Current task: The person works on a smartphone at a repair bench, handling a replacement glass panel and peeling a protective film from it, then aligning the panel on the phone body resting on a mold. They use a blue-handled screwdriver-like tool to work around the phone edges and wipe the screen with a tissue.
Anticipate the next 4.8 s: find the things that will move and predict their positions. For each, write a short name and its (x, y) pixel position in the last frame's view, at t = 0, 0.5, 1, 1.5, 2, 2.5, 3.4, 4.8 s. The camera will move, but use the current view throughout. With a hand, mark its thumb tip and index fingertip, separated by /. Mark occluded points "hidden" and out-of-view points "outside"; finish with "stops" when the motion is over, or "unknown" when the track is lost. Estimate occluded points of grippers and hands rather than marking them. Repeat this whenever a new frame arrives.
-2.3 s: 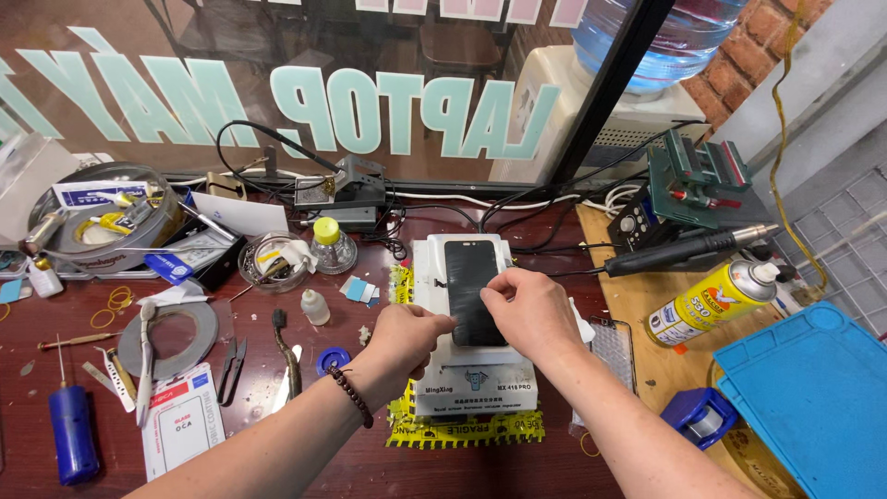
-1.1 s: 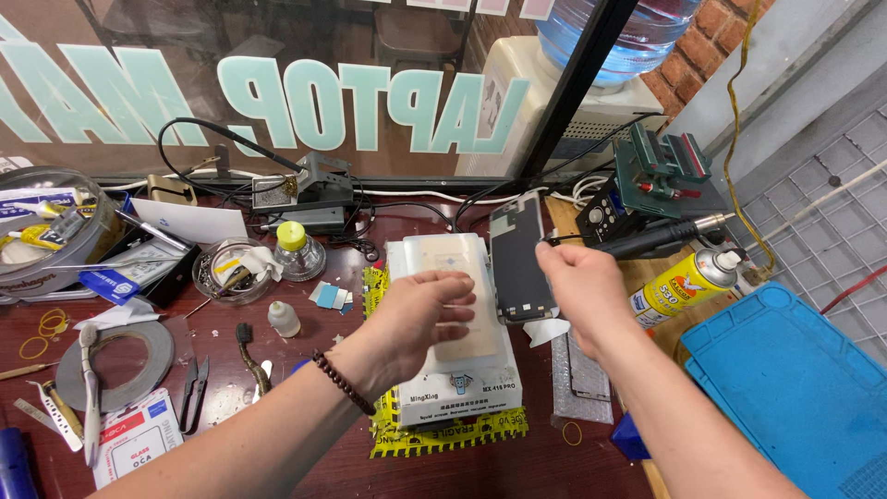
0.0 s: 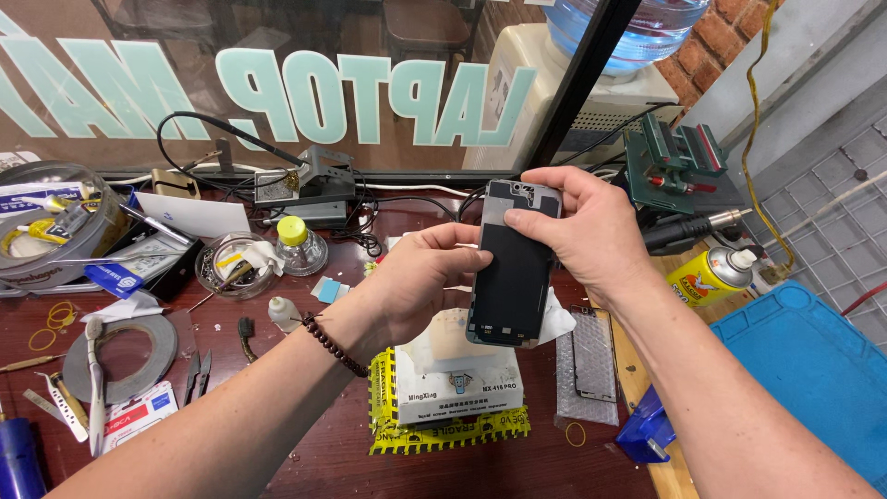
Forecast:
black smartphone display panel: (513, 263) (504, 259) (507, 254) (517, 262) (507, 267) (500, 271) (484, 199) (457, 289)
left hand: (486, 255)/(495, 243) (472, 248)/(486, 236) (471, 253)/(487, 257) (482, 280)/(500, 266) (486, 233)/(495, 222) (472, 221)/(482, 229) (465, 186)/(472, 203) (414, 283)/(401, 266)
right hand: (514, 218)/(520, 179) (540, 195)/(525, 196) (542, 195)/(532, 192) (550, 205)/(543, 203) (538, 207)/(535, 210) (529, 213)/(527, 218) (474, 234)/(477, 214) (484, 298)/(487, 287)

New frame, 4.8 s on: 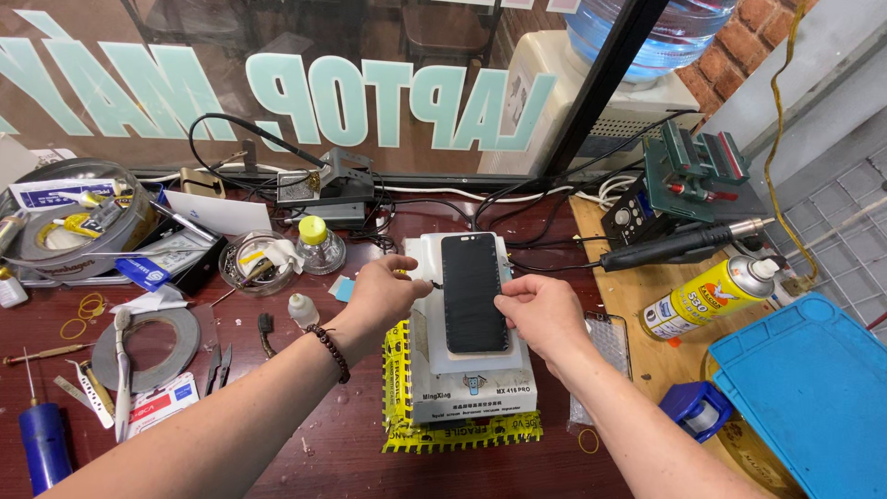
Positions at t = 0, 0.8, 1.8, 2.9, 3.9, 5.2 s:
blue-handled rotary tool with metal rod: (46, 444) (46, 444) (46, 444) (46, 444) (46, 444) (68, 437)
left hand: (429, 285)/(417, 268) (433, 285)/(429, 289) (448, 332)/(439, 266) (440, 336)/(429, 326) (453, 311)/(432, 307) (116, 382)/(27, 392)
right hand: (499, 303)/(502, 292) (493, 302)/(498, 288) (497, 292)/(495, 271) (479, 250)/(476, 245) (500, 282)/(502, 269) (352, 280)/(353, 287)

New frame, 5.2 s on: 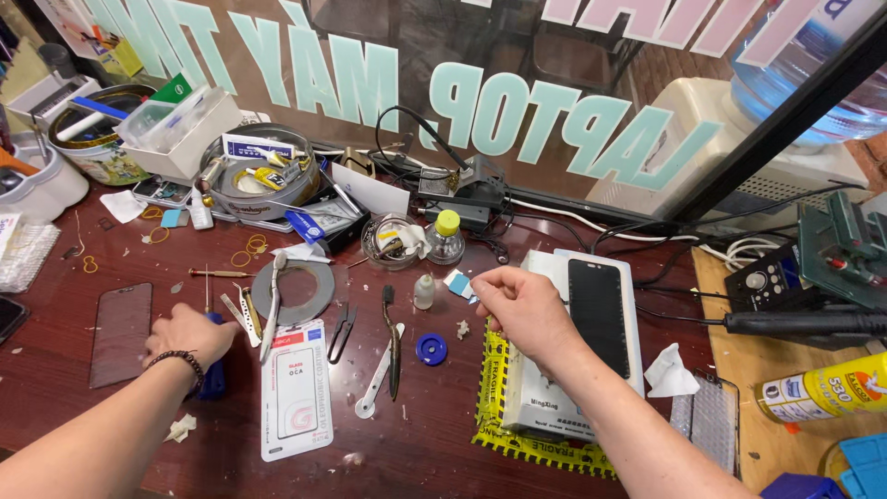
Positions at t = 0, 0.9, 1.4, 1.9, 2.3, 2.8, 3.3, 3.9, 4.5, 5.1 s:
blue-handled rotary tool with metal rod: (211, 358) (607, 346) (724, 384) (714, 392) (657, 373) (753, 377) (753, 370) (863, 386) (823, 395) (807, 370)
white tissue: (671, 373) (671, 373) (671, 373) (671, 373) (657, 388) (763, 371) (771, 369) outside outside (837, 344)
left hand: (247, 322)/(184, 311) (592, 313)/(577, 301) (584, 348)/(579, 305) (598, 320)/(590, 309) (607, 332)/(601, 322) (637, 299)/(628, 291) (639, 333)/(637, 309) (712, 370)/(719, 345) (723, 344)/(707, 335) (660, 291)/(658, 304)
right hand: (475, 286)/(471, 292) (554, 330)/(566, 269) (663, 333)/(636, 327) (656, 368)/(674, 361) (626, 371)/(642, 355) (672, 343)/(689, 333) (649, 319)/(653, 298) (755, 322)/(774, 307) (705, 335)/(711, 320) (676, 314)/(691, 303)

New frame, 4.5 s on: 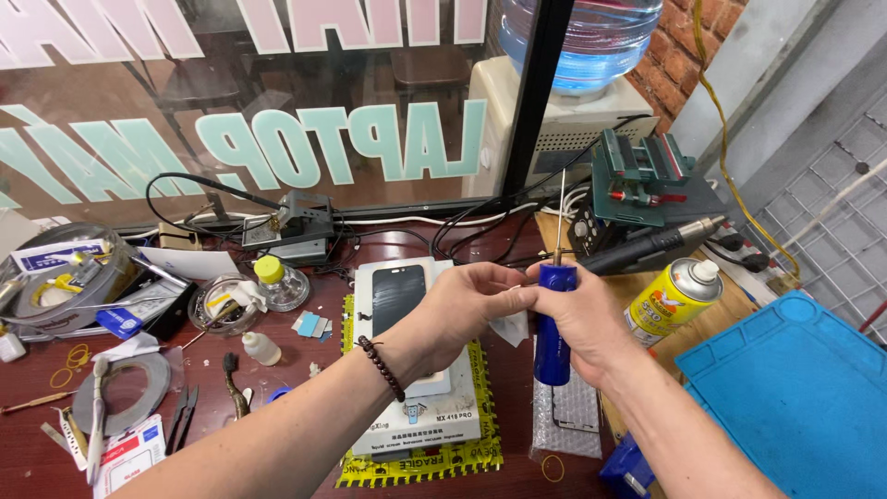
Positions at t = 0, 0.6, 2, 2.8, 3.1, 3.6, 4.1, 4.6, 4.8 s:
black smartphone display panel: (401, 308) (401, 308) (401, 308) (401, 308) (401, 308) (401, 308) (416, 323) (425, 328) (425, 328)
blue-handled rotary tool with metal rod: (554, 323) (526, 310) (520, 359) (510, 361) (511, 360) (511, 361) (503, 365) stops
white tissue: (511, 322) (445, 286) (385, 287) hidden hidden hidden hidden hidden hidden
left hand: (528, 295)/(525, 290) (469, 264)/(476, 275) (406, 313)/(412, 311) (408, 314)/(410, 314) stops
right hand: (521, 292)/(530, 275) (483, 281)/(499, 266) (475, 340)/(460, 297) (463, 345)/(446, 309) (464, 344)/(448, 307) (463, 342)/(451, 304) (465, 347)/(447, 308) stops

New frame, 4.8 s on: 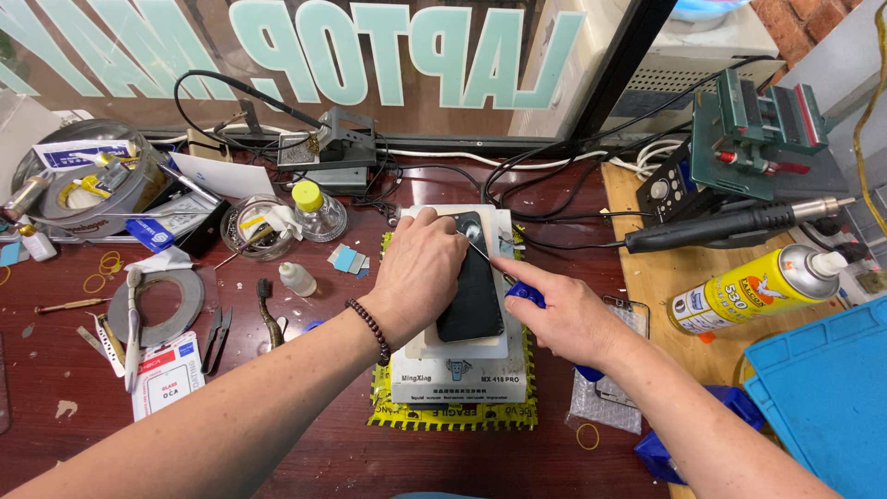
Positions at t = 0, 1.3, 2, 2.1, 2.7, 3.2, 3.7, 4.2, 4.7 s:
blue-handled rotary tool with metal rod: (552, 328) (582, 304) (561, 287) (550, 273) (532, 273) (529, 276) (544, 295) (564, 330) (559, 331)
white tissue: hidden hidden (460, 251) (464, 253) (417, 215) (459, 240) hidden hidden hidden
left hand: (448, 267)/(453, 263) (449, 266)/(452, 262) (457, 240)/(463, 236) (460, 246)/(466, 244) (399, 202)/(403, 193) (453, 236)/(453, 233) (457, 266)/(457, 265) stops
right hand: (509, 304)/(492, 260) (529, 272)/(521, 259) (504, 256)/(524, 239) (496, 241)/(522, 227) (487, 249)/(516, 226) (484, 249)/(512, 230) (515, 251)/(510, 219) (515, 310)/(501, 260) (515, 310)/(494, 262)

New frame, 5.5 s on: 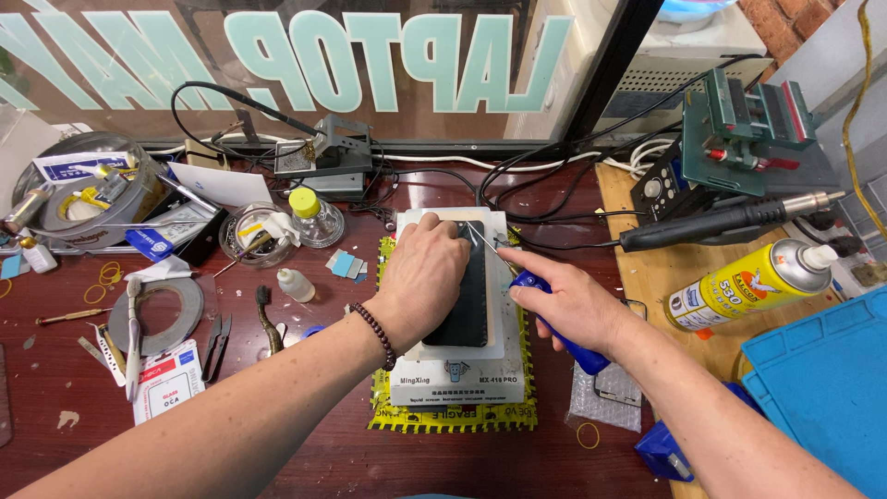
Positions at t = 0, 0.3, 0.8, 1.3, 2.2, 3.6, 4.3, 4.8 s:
blue-handled rotary tool with metal rod: (559, 322) (557, 324) (568, 311) (577, 347) (574, 355) (586, 329) (567, 327) (579, 323)
left hand: (452, 268)/(455, 267) (451, 270)/(454, 267) (451, 270)/(455, 267) (453, 268)/(454, 269) (451, 269)/(453, 267) (451, 252)/(455, 248) (510, 188)/(526, 190) (532, 174)/(544, 175)
right hand: (511, 298)/(496, 254) (512, 298)/(496, 255) (524, 281)/(515, 235) (530, 324)/(506, 272) (529, 335)/(502, 284) (545, 300)/(529, 249) (553, 263)/(516, 234) (556, 256)/(536, 226)

